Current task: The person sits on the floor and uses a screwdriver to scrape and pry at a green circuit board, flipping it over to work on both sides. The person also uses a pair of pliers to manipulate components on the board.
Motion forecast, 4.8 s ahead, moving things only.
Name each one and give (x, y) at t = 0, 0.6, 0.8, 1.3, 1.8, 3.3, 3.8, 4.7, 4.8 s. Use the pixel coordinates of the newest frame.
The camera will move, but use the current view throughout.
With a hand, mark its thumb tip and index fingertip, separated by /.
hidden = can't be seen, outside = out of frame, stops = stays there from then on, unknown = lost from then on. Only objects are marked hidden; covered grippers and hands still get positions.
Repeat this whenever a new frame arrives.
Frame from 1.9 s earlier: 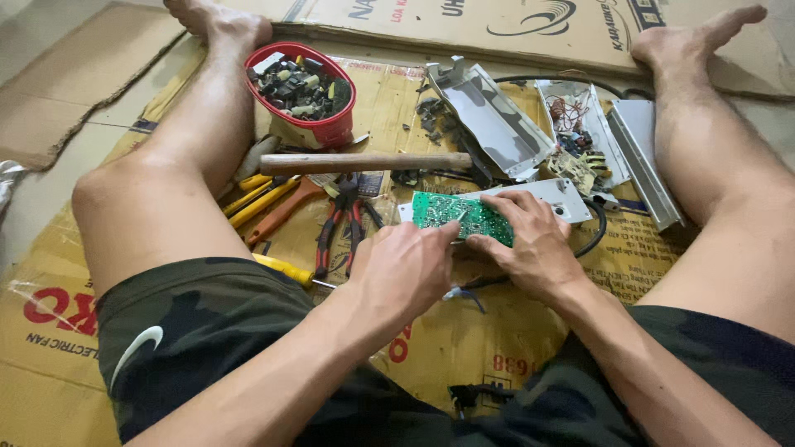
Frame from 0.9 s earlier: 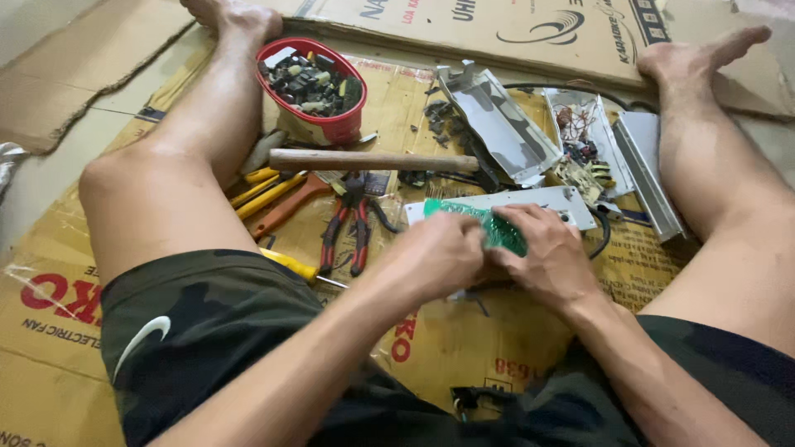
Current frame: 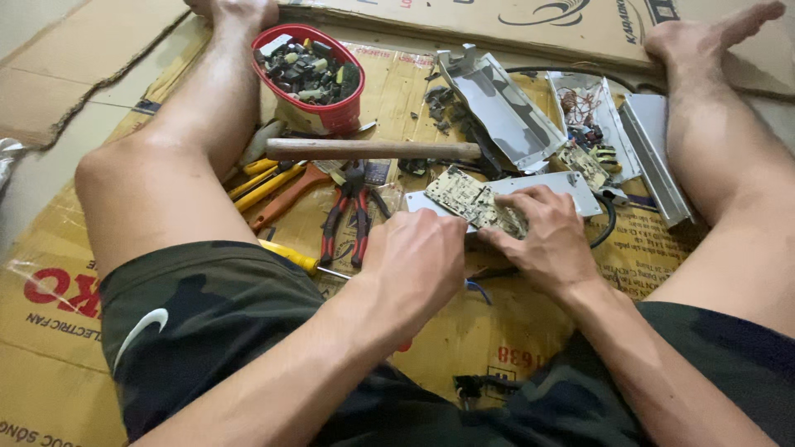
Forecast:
left hand: (452, 244)/(448, 251) (467, 227)/(465, 239) (461, 220)/(463, 224) (436, 224)/(442, 228) (433, 227)/(441, 232) (452, 207)/(459, 212) (417, 220)/(440, 218) (438, 214)/(446, 225) (436, 210)/(445, 218)
right hand: (486, 225)/(499, 201) (490, 235)/(497, 205) (493, 238)/(495, 205) (474, 235)/(495, 197) (463, 223)/(475, 198) stops

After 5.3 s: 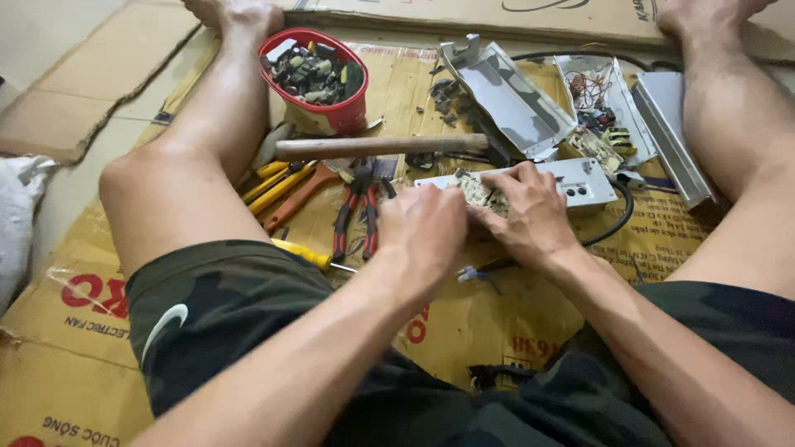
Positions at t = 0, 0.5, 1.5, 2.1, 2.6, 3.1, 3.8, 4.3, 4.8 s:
green circuit board: (484, 194) (485, 193) (484, 192) (477, 193) (533, 184) (509, 192) (508, 195) (501, 201) (489, 204)
left hand: (446, 206)/(450, 219) (441, 209)/(444, 215) (453, 201)/(453, 202) (438, 191)/(435, 180) (458, 202)/(467, 183) (511, 235)/(524, 230) (487, 209)/(491, 208) (443, 194)/(444, 189) (457, 226)/(466, 230)
right hand: (476, 213)/(485, 184) (474, 212)/(484, 181) (476, 206)/(484, 180) (469, 209)/(486, 180) (527, 190)/(539, 178) (522, 227)/(538, 175) (511, 232)/(541, 161) (517, 234)/(526, 175) (503, 236)/(506, 186)

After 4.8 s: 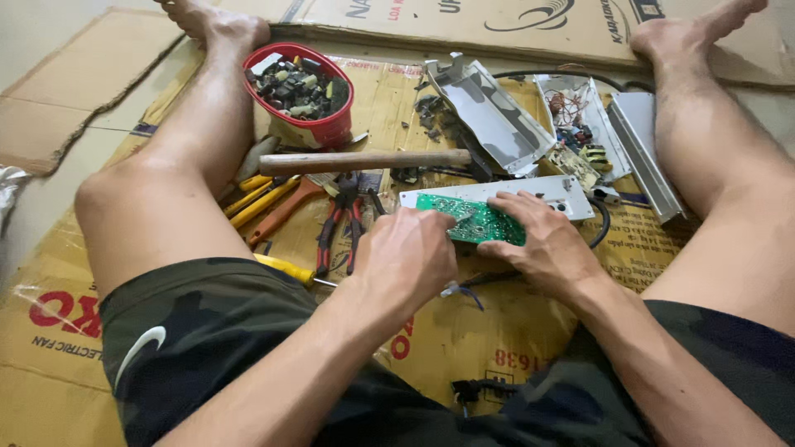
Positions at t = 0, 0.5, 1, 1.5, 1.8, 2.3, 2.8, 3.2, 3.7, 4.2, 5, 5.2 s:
green circuit board: (471, 220) (472, 220) (472, 217) (479, 208) (500, 205) (492, 210) (490, 207) (488, 212) (486, 212) (485, 212) (482, 203) (483, 201)
small screwdriver with amber handle: hidden hidden hidden (467, 241) (417, 251) (438, 273) stops
long screwdriver with yellow and red handle: (303, 276) (303, 276) (303, 276) (303, 276) (303, 276) (319, 282) (362, 218) (438, 253) (438, 258) (439, 260) (433, 269) (434, 273)
left hand: (438, 243)/(448, 247) (450, 246)/(465, 243) (465, 248)/(464, 266) (458, 258)/(467, 264) (417, 257)/(421, 262) (318, 263)/(311, 258) (363, 234)/(359, 229) (434, 267)/(450, 240) (438, 261)/(449, 239) (436, 264)/(450, 238) (439, 267)/(453, 248) (442, 271)/(454, 254)
right hand: (484, 252)/(487, 202) (487, 249)/(509, 204) (489, 249)/(508, 204) (484, 240)/(517, 211) (514, 205)/(527, 210) (498, 208)/(507, 213) (498, 211)/(503, 204) (488, 215)/(496, 207) (491, 220)/(496, 216) (494, 219)/(501, 215) (500, 228)/(500, 200) (505, 227)/(501, 198)

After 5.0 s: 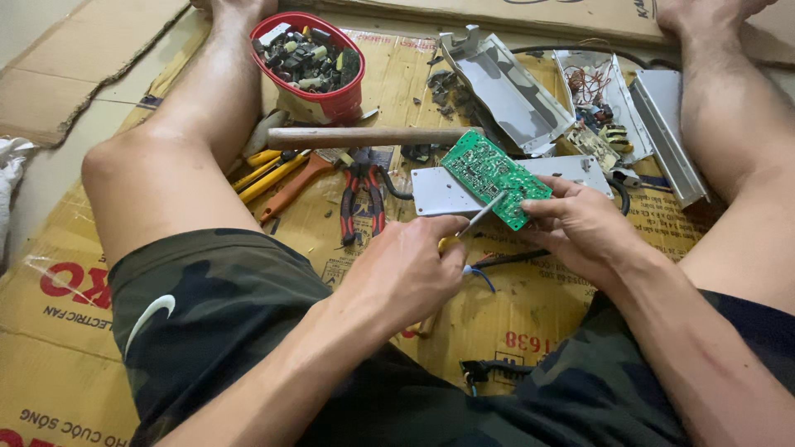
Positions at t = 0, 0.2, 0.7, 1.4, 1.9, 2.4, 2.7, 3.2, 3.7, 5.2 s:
green circuit board: (497, 180) (498, 179) (496, 180) (501, 177) (506, 172) (501, 174) (495, 176) (500, 171) (521, 168) (501, 185)
long screwdriver with yellow and red handle: (447, 243) (448, 248) (449, 258) (484, 254) (481, 257) (479, 267) (481, 261) (468, 261) (445, 270) (393, 267)
left hand: (453, 243)/(466, 225) (456, 246)/(468, 231) (458, 260)/(472, 246) (477, 276)/(480, 275) (477, 292)/(480, 280) (475, 293)/(476, 272) (486, 278)/(484, 282) (472, 272)/(477, 259) (449, 279)/(439, 284) (414, 247)/(407, 261)
right hand: (516, 207)/(515, 178) (520, 205)/(517, 176) (525, 206)/(523, 173) (528, 210)/(526, 175) (527, 210)/(535, 177) (529, 209)/(539, 179) (526, 205)/(525, 175) (530, 197)/(535, 184) (562, 181)/(559, 176) (490, 203)/(510, 162)

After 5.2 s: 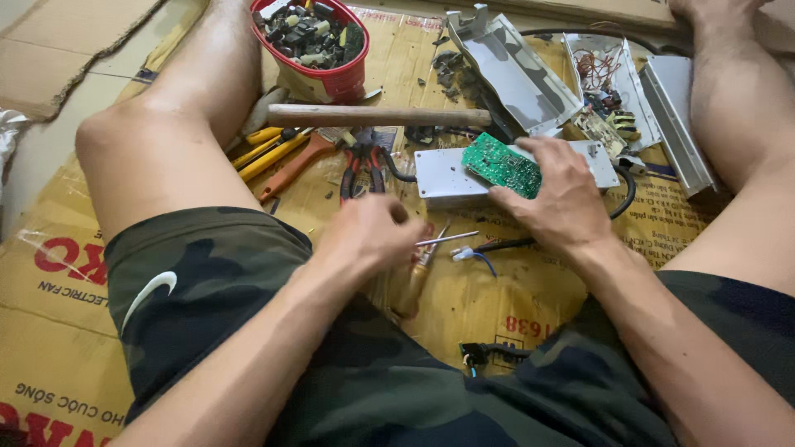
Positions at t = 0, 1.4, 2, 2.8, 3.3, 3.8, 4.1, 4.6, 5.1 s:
green circuit board: (507, 168) (509, 173) (506, 173) (504, 178) (504, 182) (505, 183) (506, 183) (505, 183) (499, 185)
yellow utility knife: (272, 156) (394, 199) (401, 209) (376, 158) (383, 147) (391, 132) (393, 130) (389, 130) (415, 211)
left hand: (417, 228)/(409, 243) (426, 193)/(435, 194) (438, 194)/(435, 203) (446, 158)/(430, 174) (460, 176)/(417, 179) (468, 176)/(427, 180) (475, 183)/(434, 184) (469, 196)/(435, 190) (452, 196)/(432, 206)
right hand: (495, 186)/(517, 144) (500, 194)/(517, 162) (492, 200)/(516, 164) (493, 200)/(497, 169) (494, 203)/(496, 173) (491, 200)/(493, 173) (494, 203)/(494, 173) (490, 207)/(494, 171) (482, 205)/(500, 173)

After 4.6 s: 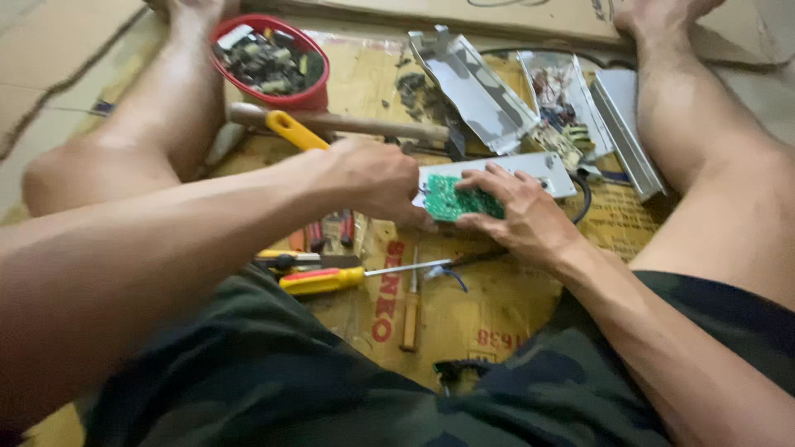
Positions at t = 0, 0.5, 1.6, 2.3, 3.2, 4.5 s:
green circuit board: (467, 200) (462, 202) (462, 185) stops
yellow utility knife: (343, 159) (378, 236) (351, 234) hidden (386, 228) (359, 235)
left hand: (432, 216)/(400, 211) (415, 216)/(398, 226) (413, 201)/(409, 209) (417, 200)/(418, 216) (445, 211)/(422, 234) (410, 211)/(409, 214)
right hand: (454, 224)/(457, 189) (447, 222)/(462, 190) (452, 199)/(467, 176) stops

